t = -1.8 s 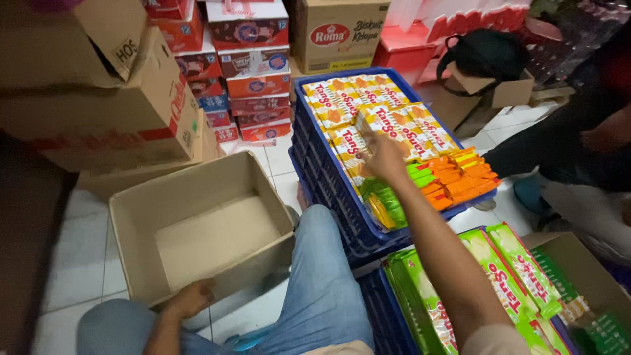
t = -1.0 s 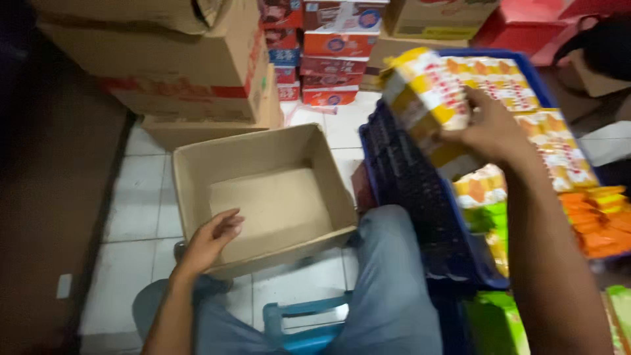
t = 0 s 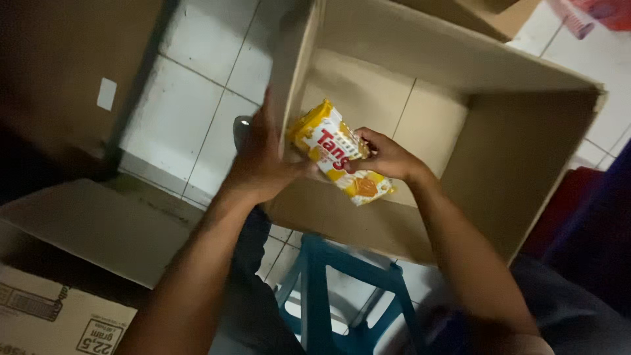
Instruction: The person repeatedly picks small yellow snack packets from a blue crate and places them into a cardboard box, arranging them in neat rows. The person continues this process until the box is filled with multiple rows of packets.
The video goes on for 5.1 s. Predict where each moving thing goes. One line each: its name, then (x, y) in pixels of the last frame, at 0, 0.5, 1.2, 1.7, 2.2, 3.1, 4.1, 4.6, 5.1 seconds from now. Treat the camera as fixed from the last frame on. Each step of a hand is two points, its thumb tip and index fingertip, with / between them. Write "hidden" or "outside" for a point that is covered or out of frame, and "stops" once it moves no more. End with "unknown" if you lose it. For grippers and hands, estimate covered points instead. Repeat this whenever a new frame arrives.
open empty cardboard box: (424, 133) (408, 132) (416, 136) (411, 131) (402, 136) (385, 146) (403, 146) (419, 168) (459, 146)
stack of yellow Tango wafer packets: (340, 155) (309, 171) (300, 172) (298, 173) (317, 174) stops
left hand: (317, 164)/(267, 86) (290, 160)/(276, 141) (280, 160)/(270, 133) (263, 165)/(266, 134) (261, 164)/(265, 124) (260, 171)/(250, 153) (304, 197)/(309, 189) (390, 240)/(401, 236) outside
right hand: (342, 174)/(346, 146) (313, 185)/(314, 162) (308, 178)/(303, 158) (302, 178)/(300, 153) (344, 179)/(346, 171) (356, 269)/(367, 255) (359, 337)/(344, 313) (404, 330)/(411, 322) outside

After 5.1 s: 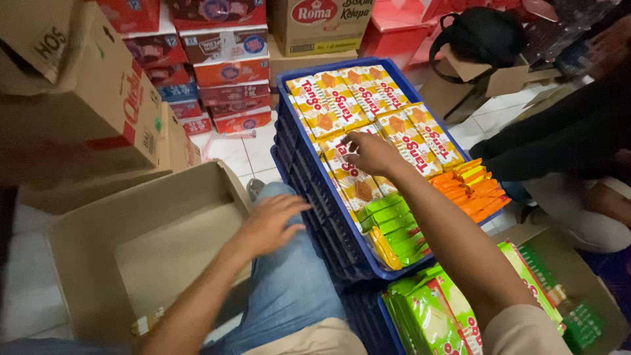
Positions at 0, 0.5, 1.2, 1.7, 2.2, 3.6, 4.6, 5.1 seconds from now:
yellow Tango wafer packet: (407, 142) (407, 142) (409, 143) (409, 142) (386, 98) (129, 222) (155, 265) (163, 298)
left hand: (303, 225)/(310, 208) (344, 218)/(345, 194) (350, 210)/(344, 198) (302, 228)/(314, 194) unknown
right hand: (347, 159)/(345, 145) (362, 145)/(370, 122) (398, 153)/(426, 135) (399, 157)/(427, 132) (376, 122)/(409, 102) (128, 221)/(132, 187) (165, 251)/(161, 247) (171, 270)/(173, 271)

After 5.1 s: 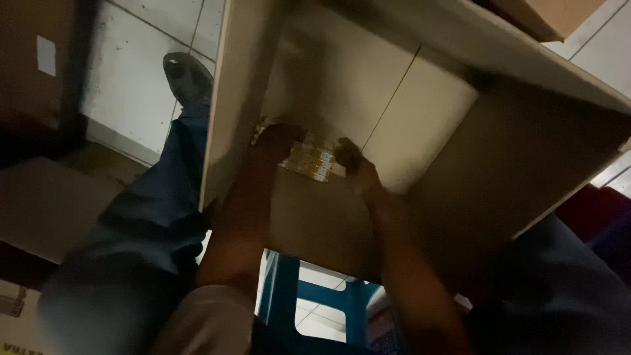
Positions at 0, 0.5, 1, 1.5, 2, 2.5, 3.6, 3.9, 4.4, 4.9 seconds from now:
left hand: (300, 135)/(298, 135) (310, 136)/(308, 128) (299, 141)/(296, 147) (305, 141)/(306, 121) (293, 182)/(331, 156) outside outside outside unknown
right hand: (340, 159)/(338, 148) (333, 165)/(333, 161) (325, 164)/(320, 149) (335, 156)/(336, 143) (424, 227)/(416, 189) unknown

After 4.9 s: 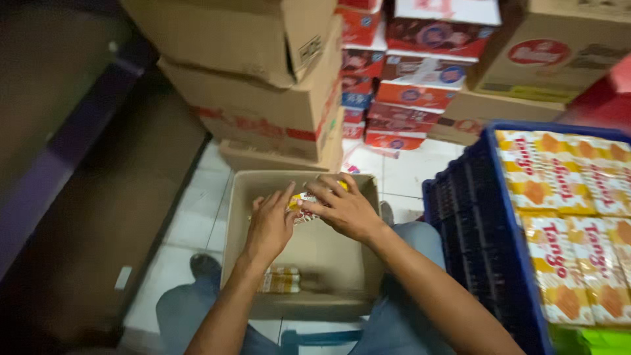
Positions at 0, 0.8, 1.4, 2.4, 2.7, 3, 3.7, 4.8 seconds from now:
yellow Tango wafer packet: (314, 200) (279, 202) (274, 222) (277, 254) (277, 254) (276, 268) stops
left hand: (295, 213)/(296, 185) (273, 210)/(278, 205) (281, 225)/(277, 222) (281, 254)/(280, 254) (296, 254)/(286, 253) (294, 275)/(289, 269) (271, 271)/(273, 268) (301, 266)/(295, 260)
right hand: (320, 212)/(300, 201) (320, 220)/(317, 189) (312, 231)/(306, 216) (310, 238)/(304, 230) (311, 240)/(306, 232) (310, 242)/(306, 235) (319, 239)/(311, 234) (323, 238)/(314, 233)

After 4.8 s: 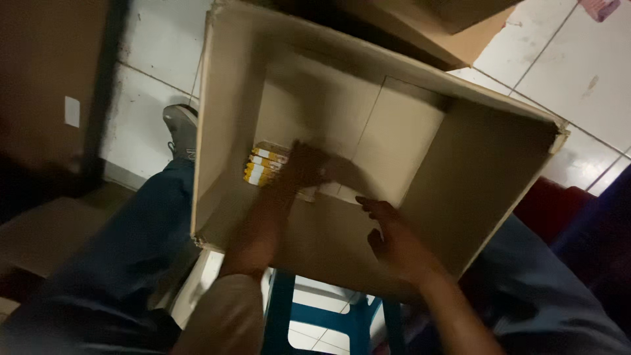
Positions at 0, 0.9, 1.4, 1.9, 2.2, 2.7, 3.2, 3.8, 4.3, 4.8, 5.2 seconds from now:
left hand: (323, 169)/(318, 155) (319, 187)/(318, 164) (320, 183)/(293, 157) (302, 154)/(289, 153) (287, 147)/(281, 154) (254, 173)/(254, 169) (277, 342)/(294, 309) outside outside outside outside
right hand: (373, 230)/(359, 201) (370, 230)/(357, 204) (370, 232)/(356, 206) (372, 229)/(360, 202) (371, 229)/(359, 202) (376, 239)/(381, 237) outside outside outside outside outside

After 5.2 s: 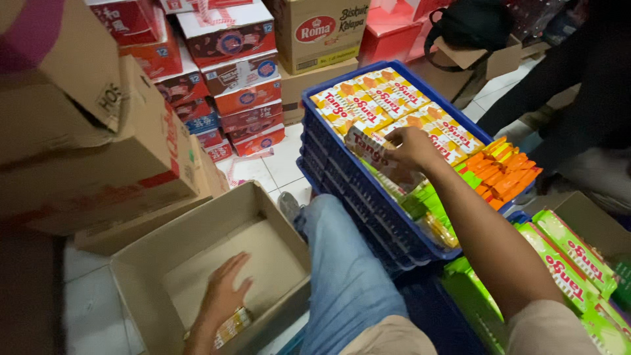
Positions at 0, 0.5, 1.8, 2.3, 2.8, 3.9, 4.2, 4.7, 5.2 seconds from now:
yellow Tango wafer packet: (380, 158) (257, 176) (207, 313) (212, 319) (210, 319) (205, 318) (208, 322) (218, 319) (216, 314)
left hand: (252, 277)/(250, 255) (170, 296)/(171, 291) (202, 302)/(202, 305) (226, 301)/(220, 301) (231, 299)/(220, 298) (230, 298)/(220, 291) (240, 304)/(218, 294) (223, 310)/(212, 310) (223, 299)/(210, 302)
right hand: (386, 154)/(387, 141) (270, 185)/(263, 174) (211, 239)/(206, 238) (210, 241)/(205, 241) (207, 242)/(204, 242) (206, 242)/(202, 243) (206, 242)/(202, 242) (210, 238)/(205, 237) (215, 234)/(212, 232)

